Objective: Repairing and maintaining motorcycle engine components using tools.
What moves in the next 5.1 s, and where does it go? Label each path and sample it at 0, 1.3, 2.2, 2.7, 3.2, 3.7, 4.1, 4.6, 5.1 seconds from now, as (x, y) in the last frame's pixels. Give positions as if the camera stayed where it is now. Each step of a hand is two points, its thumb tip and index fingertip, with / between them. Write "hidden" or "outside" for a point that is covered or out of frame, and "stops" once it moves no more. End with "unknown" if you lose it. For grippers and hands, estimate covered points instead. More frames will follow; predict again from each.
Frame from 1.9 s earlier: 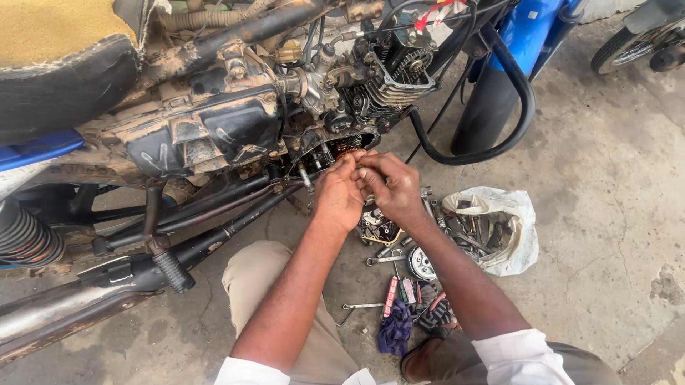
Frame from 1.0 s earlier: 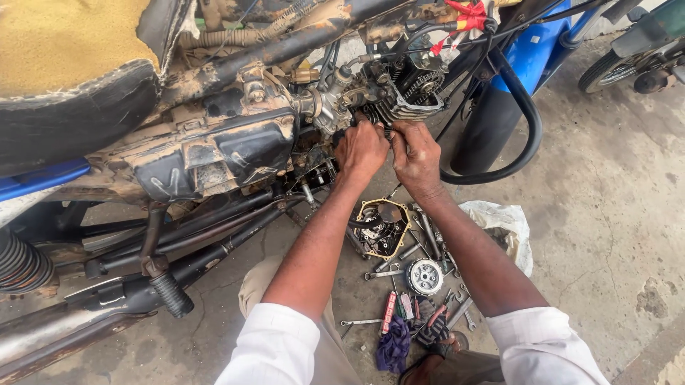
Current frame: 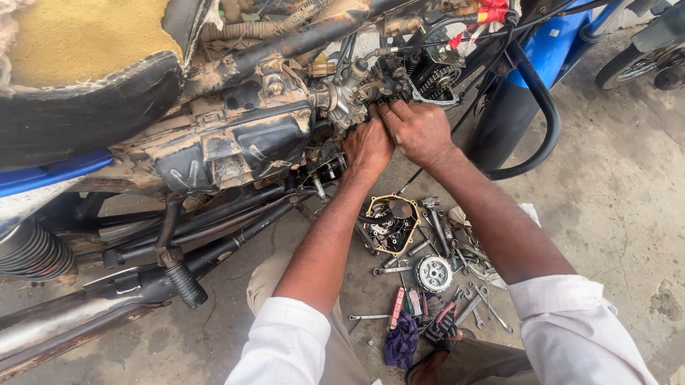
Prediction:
left hand: (389, 129)/(370, 106) (385, 151)/(382, 150) (363, 152)/(358, 139) (364, 118)/(366, 114) (355, 120)/(344, 122) (363, 119)/(355, 123) (367, 108)/(359, 109) (360, 97)/(352, 108) (360, 98)/(355, 110)
right hand: (390, 123)/(384, 105) (378, 121)/(383, 114) (377, 132)/(381, 127) (446, 274)/(446, 272) (381, 340)/(383, 345) (389, 340)/(390, 347) (391, 323)/(388, 324) (421, 272)/(418, 268) (435, 114)/(426, 73)

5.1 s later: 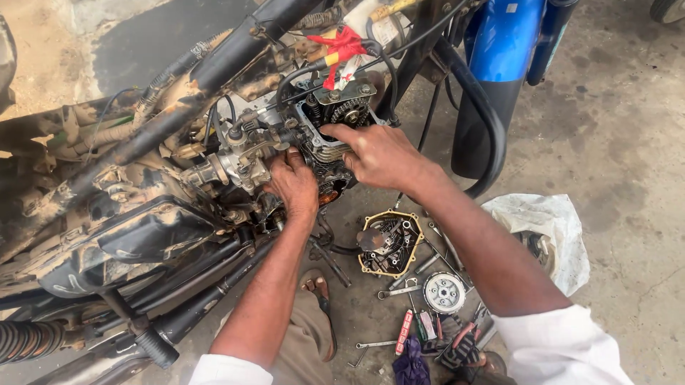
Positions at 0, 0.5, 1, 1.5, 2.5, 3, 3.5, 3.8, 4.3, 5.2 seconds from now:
left hand: (293, 148)/(298, 156) (292, 150)/(299, 163) (293, 154)/(296, 163) (291, 152)/(293, 158) (289, 155)/(291, 157) (289, 154)/(291, 159) (288, 154)/(292, 158) (291, 153)/(290, 153) (287, 148)/(292, 156) (278, 149)/(280, 154)
right hand: (346, 160)/(323, 124) (343, 157)/(327, 130) (347, 158)/(324, 137) (453, 291)/(452, 256) (467, 306)/(470, 275) (464, 312)/(466, 282) (462, 315)/(465, 282) (460, 315)/(462, 282) (461, 314)/(464, 284) (460, 314)/(460, 288)

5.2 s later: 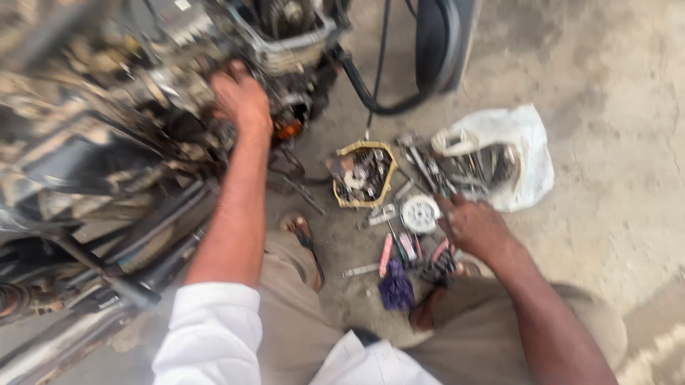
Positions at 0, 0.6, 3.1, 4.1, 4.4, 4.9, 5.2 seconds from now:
purple cloth rag: (396, 287) (396, 287) (398, 243) (274, 223) (262, 221) (173, 66) (205, 50)
silver offset ring spanner: (363, 269) (363, 269) hidden (261, 234) (265, 221) (238, 189) (360, 227)
left hand: (234, 59)/(237, 67) (272, 110)/(264, 112) (249, 44)/(240, 47) (286, 199)/(306, 197) (278, 204)/(300, 197) (225, 72)/(207, 57) (231, 59)/(225, 53)
right hand: (440, 219)/(440, 195) (413, 245)/(423, 237) (410, 244)/(424, 254) (312, 245)/(307, 220) (306, 228)/(300, 212) (280, 193)/(284, 176) (367, 237)/(369, 226)

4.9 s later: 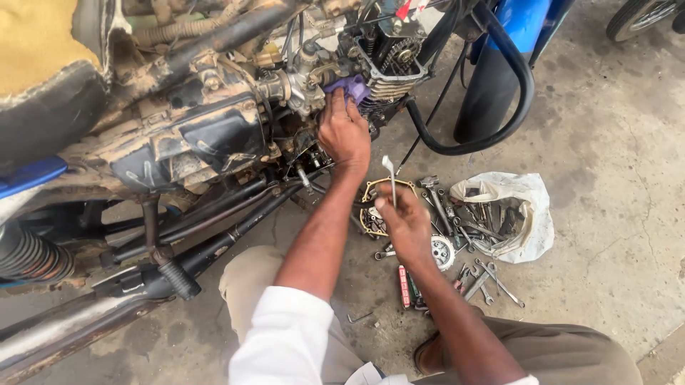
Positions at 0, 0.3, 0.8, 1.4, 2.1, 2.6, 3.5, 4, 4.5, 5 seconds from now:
purple cloth rag: (348, 89) (347, 83) (336, 88) (342, 103) (360, 176) (328, 154) (343, 151) (347, 153) (340, 156) (341, 153)
silver offset ring spanner: (393, 188) (437, 242) (457, 245) (446, 245) (382, 160) (349, 148) (359, 109) (354, 94) (344, 158) (335, 159)
left hand: (350, 101)/(339, 87) (342, 92)/(336, 87) (330, 100)/(324, 90) (339, 107)/(338, 113) (367, 135)/(373, 137) (320, 115)/(328, 115) (331, 131)/(320, 112) (335, 131)/(330, 113) (333, 120)/(334, 114) (331, 126)/(325, 114)
right hand: (379, 204)/(380, 191) (427, 255)/(426, 247) (447, 261)/(446, 252) (438, 259)/(438, 250) (384, 182)/(379, 170) (378, 178)/(368, 170) (350, 106)/(349, 102) (348, 89)/(347, 93) (339, 165)/(342, 158) (337, 204)/(336, 165)

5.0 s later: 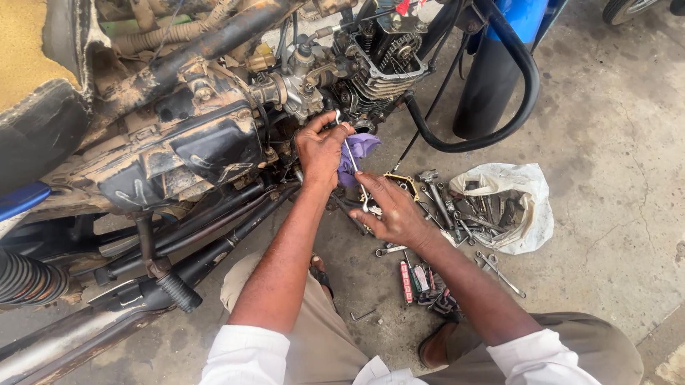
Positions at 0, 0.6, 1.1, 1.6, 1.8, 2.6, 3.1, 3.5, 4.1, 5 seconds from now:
purple cloth rag: (356, 154) (342, 177) (341, 173) (343, 172) stops
silver offset ring spanner: (352, 161) (340, 182) (340, 178) stops
left hand: (347, 125)/(340, 112) (335, 141)/(330, 129) (334, 138)/(329, 127) (335, 137)/(329, 126) stops
right hand: (356, 210)/(356, 170) (342, 112)/(339, 97) (351, 112)/(345, 94) (347, 116)/(343, 97) (349, 117)/(347, 107) (349, 118)/(350, 100) (353, 117)/(348, 106) (349, 117)/(346, 101) (348, 117)/(348, 108) (346, 116)/(352, 109)

